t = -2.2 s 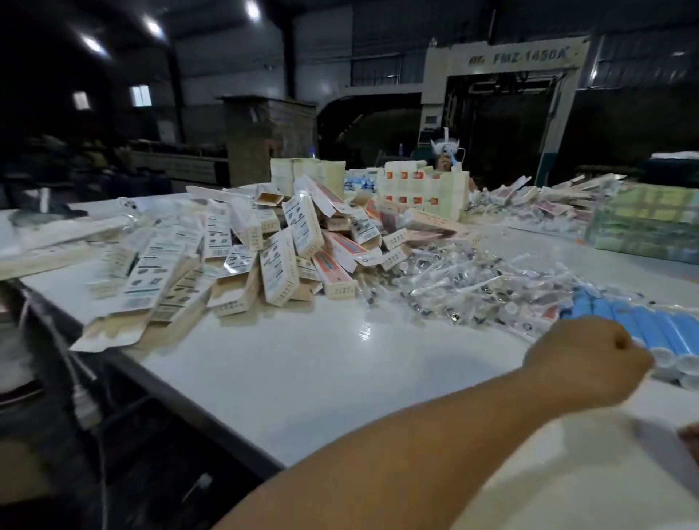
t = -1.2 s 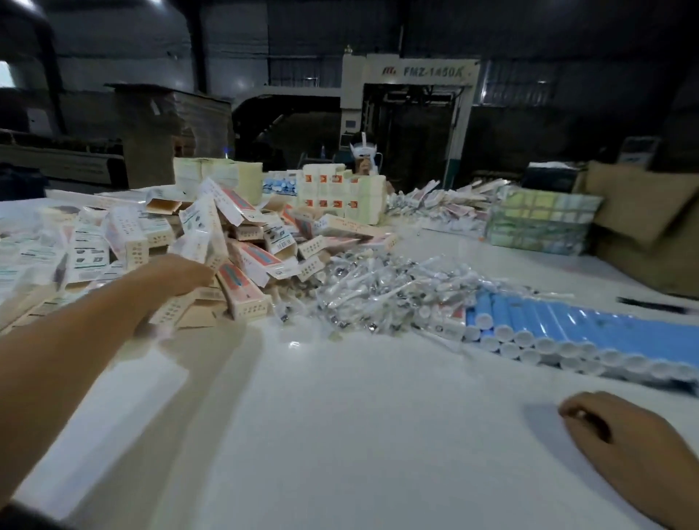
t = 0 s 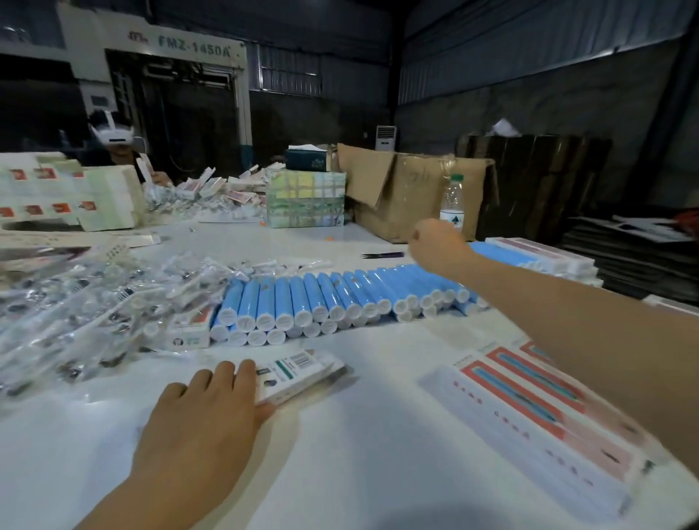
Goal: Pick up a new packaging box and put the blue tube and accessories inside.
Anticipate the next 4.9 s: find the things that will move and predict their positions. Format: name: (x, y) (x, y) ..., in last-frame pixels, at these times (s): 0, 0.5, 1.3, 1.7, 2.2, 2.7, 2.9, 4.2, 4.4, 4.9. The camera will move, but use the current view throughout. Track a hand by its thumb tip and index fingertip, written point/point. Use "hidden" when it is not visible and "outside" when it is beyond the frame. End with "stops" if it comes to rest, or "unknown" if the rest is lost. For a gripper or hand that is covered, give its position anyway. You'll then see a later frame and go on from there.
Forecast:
white and pink toothbrush box: (249, 396) (243, 391) (245, 378) (243, 379) (252, 384) (262, 394) (258, 400) (271, 380) (254, 384) (267, 382)
blue tube with white cap: hidden hidden (387, 308) (368, 316) (336, 350) hidden hidden hidden hidden hidden
brush head in clear wrapper: hidden hidden hidden hidden hidden hidden hidden (365, 323) (356, 328) (351, 334)
left hand: (282, 389)/(270, 345) (282, 370)/(239, 381) (265, 378)/(241, 330) (273, 385)/(246, 332) (283, 389)/(257, 333) (286, 402)/(261, 347) (286, 403)/(262, 356) (293, 384)/(271, 328) (282, 384)/(257, 330) (295, 386)/(269, 331)
right hand: (423, 241)/(420, 246) (468, 259)/(478, 258) (380, 308)/(438, 282) (379, 308)/(390, 289) (380, 309)/(359, 329) (348, 298)/(334, 313) (253, 282)/(256, 297) (391, 309)/(390, 309) (382, 312)/(380, 306) (364, 314)/(372, 321)

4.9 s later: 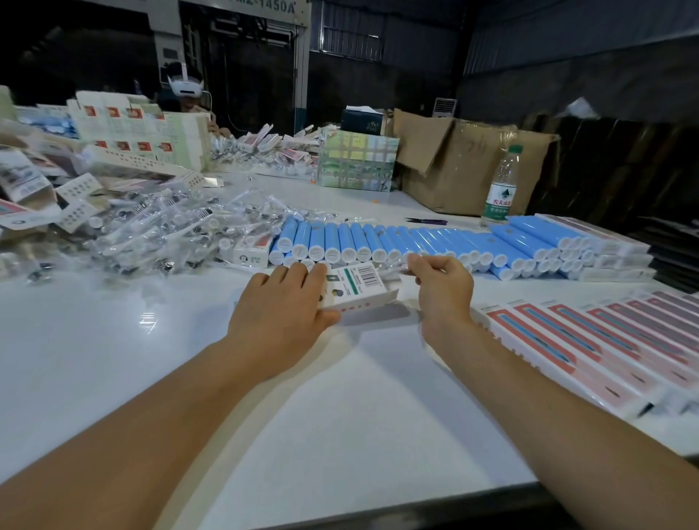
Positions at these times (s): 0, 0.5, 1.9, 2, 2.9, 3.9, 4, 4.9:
white and pink toothbrush box: (321, 293) (322, 292) (307, 290) (311, 286) (314, 297) (303, 292) (307, 294) (316, 276)
left hand: (344, 299)/(327, 254) (343, 299)/(326, 252) (342, 296)/(317, 247) (341, 290)/(312, 242) (346, 304)/(323, 253) (340, 299)/(318, 249) (340, 301)/(318, 252) (345, 276)/(318, 236)
right hand: (410, 254)/(416, 260) (410, 251)/(388, 259) (378, 257)/(374, 261) (396, 243)/(416, 232) (379, 263)/(361, 270) (377, 272)/(370, 278) (379, 272)/(376, 282) (392, 252)/(379, 255)

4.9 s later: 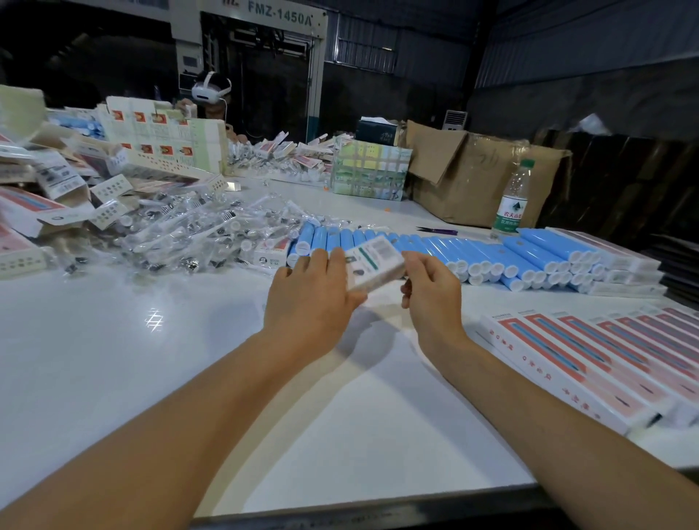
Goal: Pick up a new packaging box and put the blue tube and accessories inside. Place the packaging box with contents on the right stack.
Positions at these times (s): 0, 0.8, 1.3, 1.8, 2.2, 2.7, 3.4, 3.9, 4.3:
white and pink toothbrush box: (339, 276) (358, 300) (557, 366) (540, 344) stops
white and pink toothbrush box: hidden hidden hidden hidden hidden outside hidden hidden (276, 302)
left hand: (364, 278)/(339, 239) (309, 247)/(323, 262) (331, 271)/(334, 275) (338, 291)/(355, 296) (343, 293)/(357, 300) unknown
right hand: (409, 258)/(397, 260) (339, 297)/(350, 252) (540, 365)/(539, 337) (414, 294)/(413, 307) (364, 310)/(358, 319) unknown

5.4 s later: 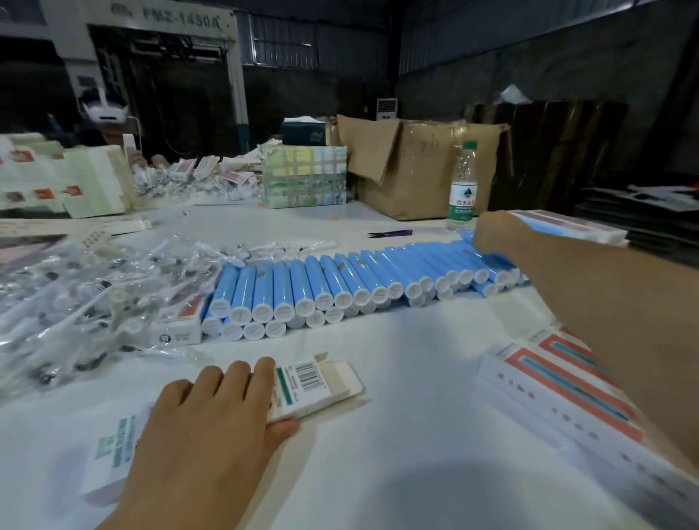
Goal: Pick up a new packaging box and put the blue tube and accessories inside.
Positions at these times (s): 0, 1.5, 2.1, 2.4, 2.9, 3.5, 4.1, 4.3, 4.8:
white and pink toothbrush box: (218, 421) (204, 408) (237, 412) (247, 410) (232, 405) (219, 395) (226, 380) (212, 380) (220, 392)
brush head in clear wrapper: hidden hidden hidden hidden (117, 261) (350, 310) hidden hidden hidden
left hand: (303, 386)/(253, 385) (283, 388)/(242, 328) (298, 404)/(259, 339) (294, 406)/(261, 354) (276, 402)/(243, 352) (292, 379)/(243, 309) (288, 361)/(241, 306) (278, 352)/(221, 298) (292, 372)/(241, 311)
right hand: (483, 239)/(490, 245) (368, 306)/(376, 296) (341, 275)/(327, 287) (181, 293)/(162, 286) (152, 259)/(115, 233) (374, 294)/(381, 289) (347, 302)/(330, 304) (337, 322)/(323, 316) (321, 343)/(330, 294)

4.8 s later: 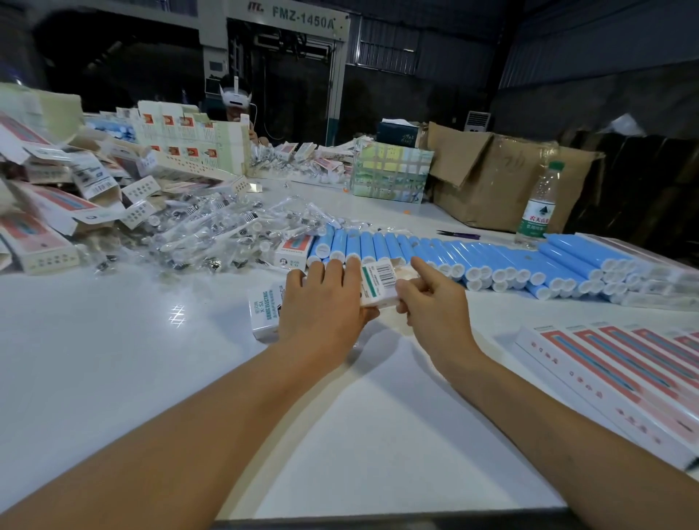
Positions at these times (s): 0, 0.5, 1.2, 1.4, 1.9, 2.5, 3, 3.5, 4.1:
white and pink toothbrush box: (325, 297) (333, 303) (343, 297) (339, 300) (337, 297) (340, 301) (322, 298) (321, 305) (347, 297)
left hand: (377, 295)/(350, 246) (386, 305)/(360, 255) (397, 297)/(367, 248) (394, 301)/(365, 249) (388, 302)/(359, 251) (389, 306)/(363, 249) (378, 300)/(346, 252) (377, 302)/(348, 252) (328, 239)/(362, 258)
right hand: (400, 282)/(412, 252) (400, 275)/(395, 301) (403, 273)/(402, 260) (402, 273)/(395, 260) (407, 272)/(398, 254) (409, 276)/(400, 253) (394, 282)/(401, 298) (395, 280)/(387, 276) (341, 300)/(344, 247)

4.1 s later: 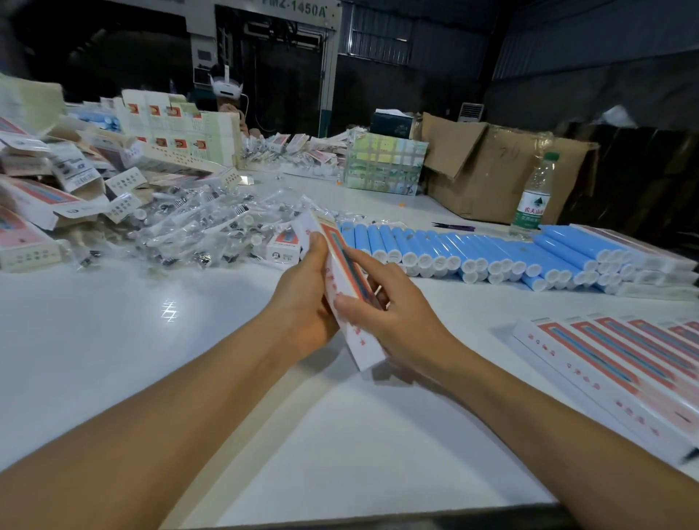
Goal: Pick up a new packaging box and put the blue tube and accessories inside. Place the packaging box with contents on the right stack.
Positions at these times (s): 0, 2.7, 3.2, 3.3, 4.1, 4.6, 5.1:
white and pink toothbrush box: (343, 290) hidden hidden hidden (581, 385) stops
white and pink toothbrush box: hidden hidden hidden hidden (322, 307) (307, 306) (312, 311)

